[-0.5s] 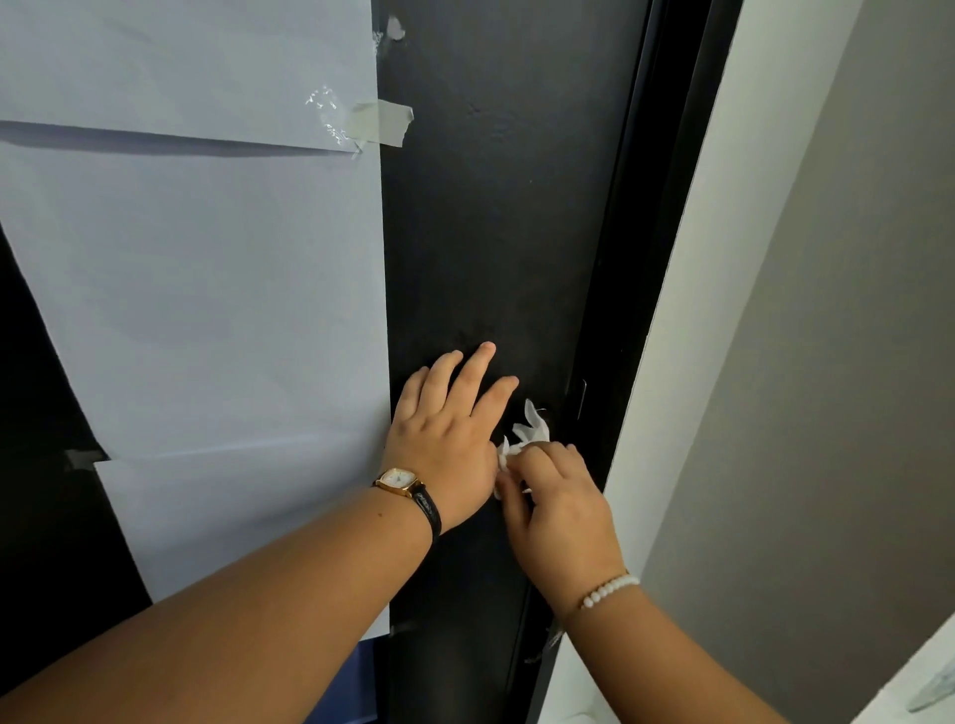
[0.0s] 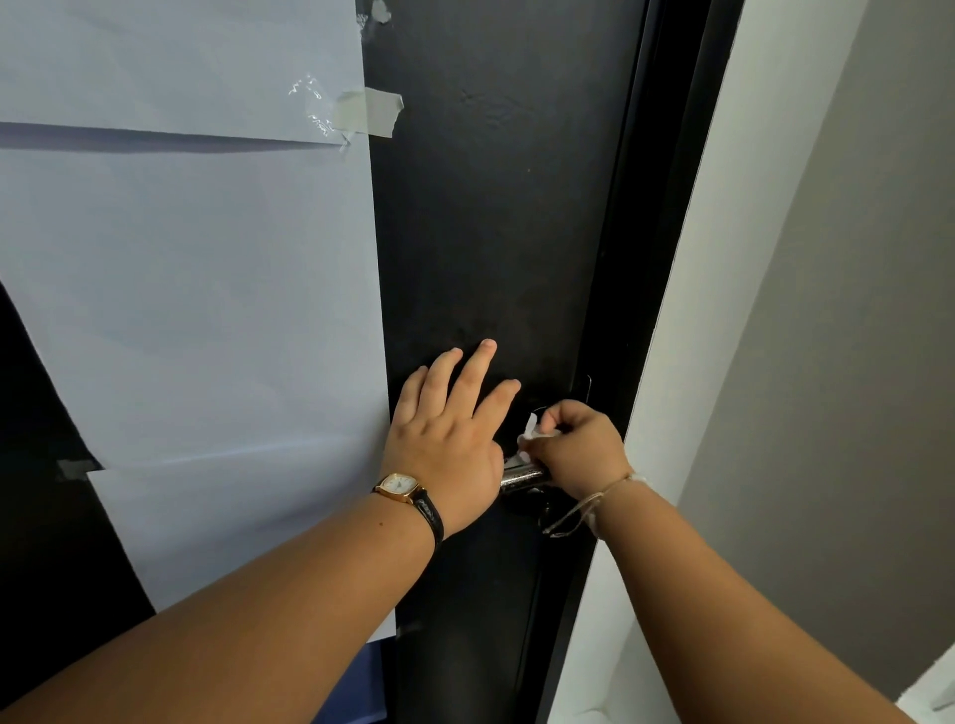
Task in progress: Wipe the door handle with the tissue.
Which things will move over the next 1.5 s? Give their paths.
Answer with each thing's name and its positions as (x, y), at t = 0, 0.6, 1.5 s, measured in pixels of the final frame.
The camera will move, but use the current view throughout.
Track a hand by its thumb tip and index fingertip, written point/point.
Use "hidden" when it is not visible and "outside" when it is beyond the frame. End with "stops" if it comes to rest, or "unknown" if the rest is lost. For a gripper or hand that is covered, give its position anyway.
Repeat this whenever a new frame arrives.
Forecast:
crumpled white tissue: (531, 434) (557, 421) (529, 459)
left hand: (479, 446)/(504, 384) (488, 435)/(489, 359) (496, 431)/(531, 411)
right hand: (523, 437)/(540, 436) (568, 415)/(566, 413) (548, 446)/(526, 425)

